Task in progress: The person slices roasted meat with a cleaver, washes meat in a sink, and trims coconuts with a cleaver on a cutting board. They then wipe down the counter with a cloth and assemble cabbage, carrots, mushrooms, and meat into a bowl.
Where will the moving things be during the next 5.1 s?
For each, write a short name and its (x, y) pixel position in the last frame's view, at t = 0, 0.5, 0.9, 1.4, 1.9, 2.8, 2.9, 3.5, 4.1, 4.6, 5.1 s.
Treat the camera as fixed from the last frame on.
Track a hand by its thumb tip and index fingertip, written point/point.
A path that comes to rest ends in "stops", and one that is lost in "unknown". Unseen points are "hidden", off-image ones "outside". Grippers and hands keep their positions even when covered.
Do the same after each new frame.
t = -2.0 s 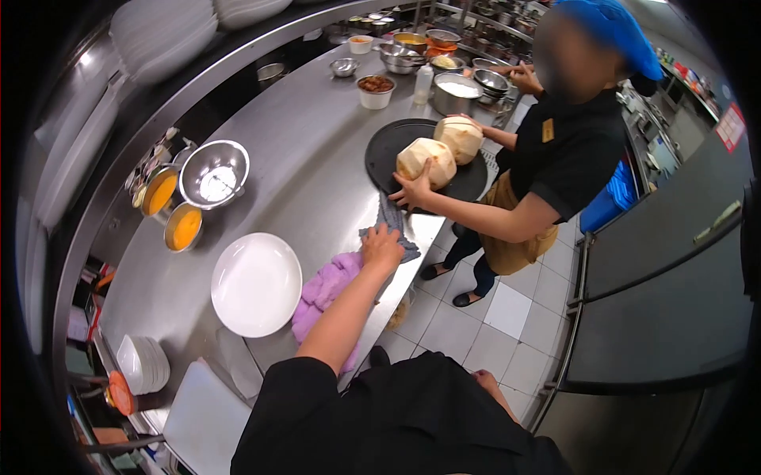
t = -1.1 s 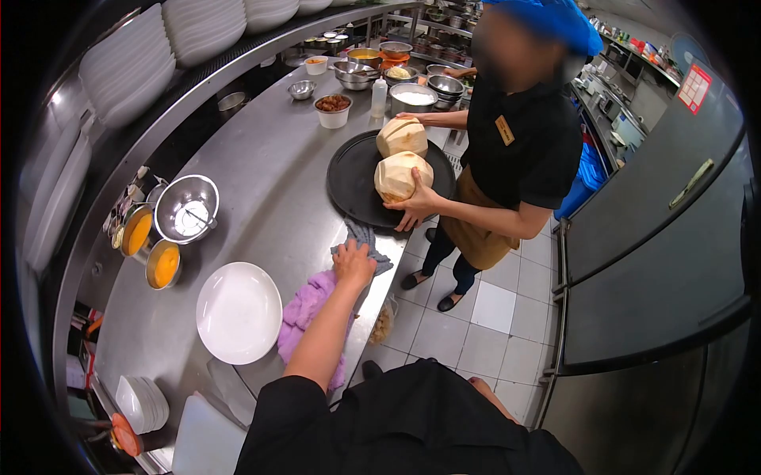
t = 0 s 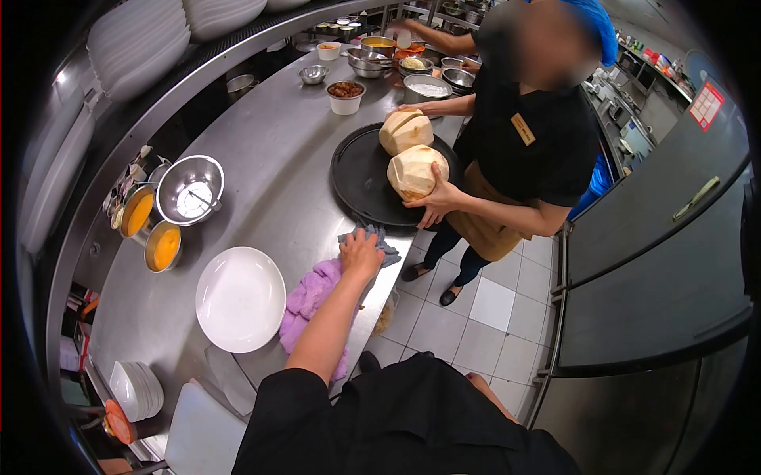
grey cloth: (372, 245) (370, 244) (371, 244) (372, 245) (366, 241) (308, 210) (276, 208) (283, 156) (415, 222) (372, 198) (385, 193)
left hand: (380, 251)/(374, 239) (379, 250)/(374, 238) (380, 250)/(375, 238) (380, 250)/(375, 239) (378, 250)/(373, 238) (296, 207)/(292, 208) (267, 207)/(259, 208) (290, 149)/(278, 145) (411, 227)/(408, 220) (391, 198)/(378, 199) (392, 187)/(382, 185)
right hand: (461, 375)/(463, 377) (460, 375)/(462, 377) (460, 375)/(462, 376) (459, 374)/(461, 376) (461, 373)/(462, 375) (453, 352)/(456, 353) (454, 346)/(457, 346) (466, 255)/(467, 260) (471, 231)/(471, 234) (475, 232)/(475, 235) (506, 224)/(506, 228)

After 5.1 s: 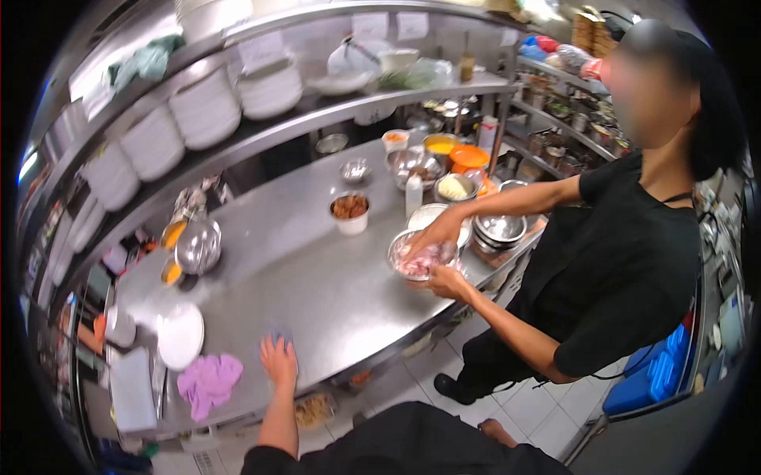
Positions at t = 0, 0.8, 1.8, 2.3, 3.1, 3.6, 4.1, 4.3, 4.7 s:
right hand: (474, 422)/(475, 425) (469, 415)/(470, 422) (465, 418)/(468, 422) (464, 419)/(468, 423) (462, 419)/(466, 422) (464, 423)/(465, 425) (461, 423)/(463, 431) (457, 434)/(456, 434) (435, 426)/(436, 432)

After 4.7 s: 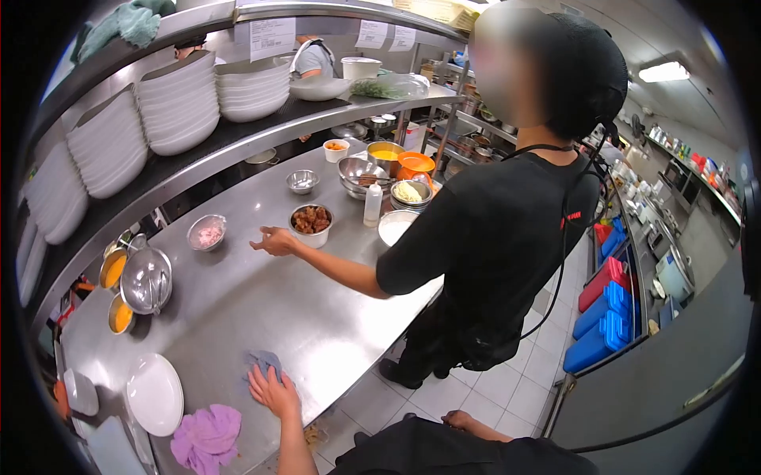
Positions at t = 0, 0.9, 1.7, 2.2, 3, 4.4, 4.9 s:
steel bowl of noodles: (410, 192) (410, 192) (410, 192) (415, 191) (411, 188) (368, 261) (368, 261)
wide-rimmed steel bowl: (468, 225) (468, 225) (468, 225) (468, 225) (468, 225) (486, 263) (484, 310)
small steel bowl: hidden hidden hidden hidden hidden (414, 189) (425, 161)
left hand: (283, 373)/(273, 367) (284, 373)/(275, 366) (307, 321)/(306, 322) (407, 175)/(403, 174) (404, 165)/(402, 165) (401, 180)/(397, 181) (418, 157)/(416, 154)
right hand: (441, 415)/(444, 420) (448, 416)/(450, 418) (434, 264)/(429, 264) (437, 246)/(436, 247) (473, 228)/(474, 230) (505, 278)/(504, 284) (499, 324)/(498, 333)

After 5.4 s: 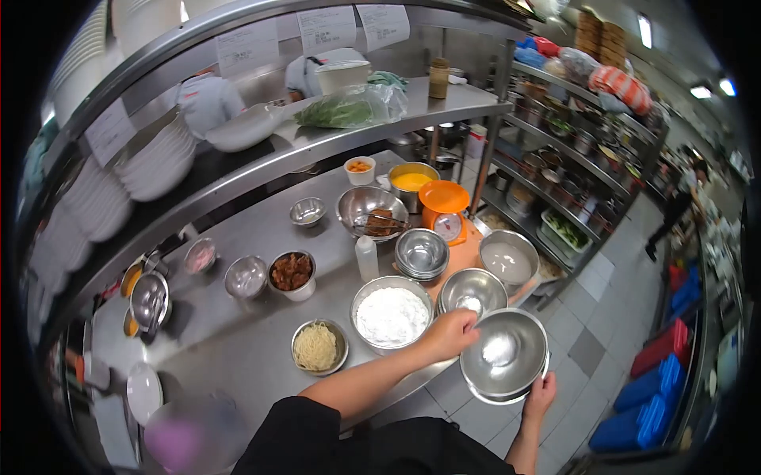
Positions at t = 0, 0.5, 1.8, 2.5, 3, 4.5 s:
wide-rimmed steel bowl: (504, 359) (526, 353) (645, 272) (649, 233) (647, 218) (583, 277)
small steel bowl: (503, 351) (529, 349) (645, 272) (650, 232) (648, 216) (590, 272)
left hand: (476, 328)/(461, 328) (513, 331)/(508, 324) (639, 151)/(637, 149) (642, 170)/(638, 164) (641, 168)/(636, 163) (585, 262)/(584, 261)
right hand: (538, 369)/(536, 379) (565, 347)/(562, 352) (655, 279)/(656, 282) (659, 237)/(661, 241) (657, 220)/(658, 224) (594, 259)/(596, 259)

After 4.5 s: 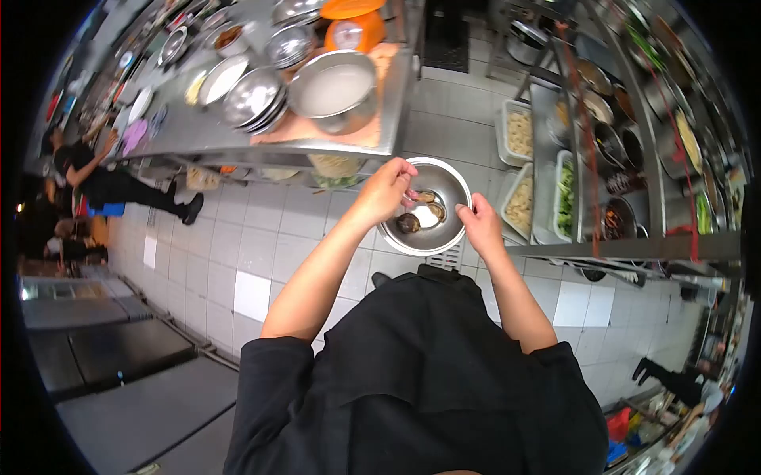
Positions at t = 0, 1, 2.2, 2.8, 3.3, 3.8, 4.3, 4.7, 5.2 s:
wide-rimmed steel bowl: (423, 207) (192, 150) (193, 98) (196, 76) (246, 75) (415, 291) (582, 323) (604, 323) (628, 311)
small steel bowl: (423, 207) (194, 148) (195, 97) (196, 76) (246, 75) hidden hidden hidden hidden
shiny steel mixing bowl: (252, 95) (252, 95) (252, 96) (230, 79) (294, 104) (434, 304) (573, 338) (590, 334) (617, 316)
handful of dark mushrooms: (420, 211) (197, 148) (194, 100) (196, 79) (243, 81) hidden hidden hidden hidden
left hand: (408, 173)/(414, 173) (174, 167)/(181, 174) (177, 95)/(178, 96) (178, 78)/(180, 77) (231, 63)/(233, 65) (434, 252)/(426, 245) (732, 232)/(732, 224) (720, 256)/(719, 242) (739, 243)/(735, 227)
right hand: (459, 204)/(468, 212) (209, 121)/(211, 111) (266, 77)/(275, 67) (241, 65)/(235, 61) (289, 112)/(287, 129) (446, 338)/(459, 335) (581, 366)/(584, 365) (603, 361)/(602, 360) (630, 345)/(626, 348)

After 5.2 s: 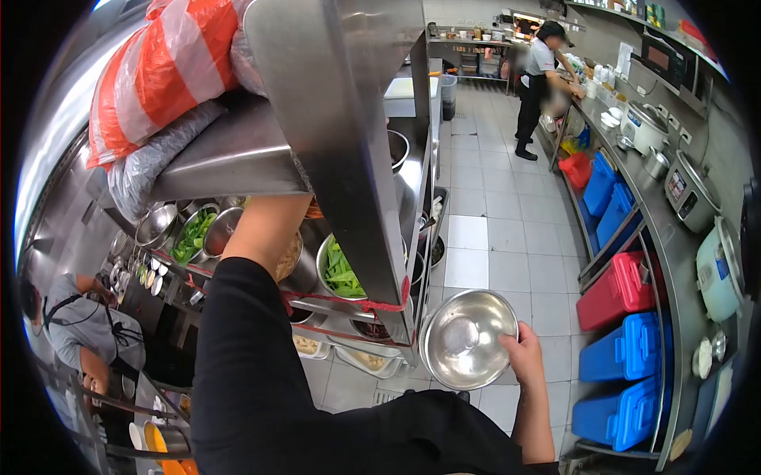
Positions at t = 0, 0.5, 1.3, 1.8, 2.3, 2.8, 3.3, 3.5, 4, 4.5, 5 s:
wide-rimmed steel bowl: (464, 341) (436, 394) outside outside outside outside outside outside outside stops
shiny steel mixing bowl: (470, 340) (435, 392) outside outside outside outside outside outside outside stops
handful of brown mushrooms: hidden (345, 391) outside outside outside outside outside hidden hidden hidden hidden
left hand: (387, 120)/(368, 131) (337, 353)/(346, 375) outside unknown
right hand: (502, 334)/(504, 334) (460, 374)/(458, 368) outside outside outside outside outside outside outside outside outside

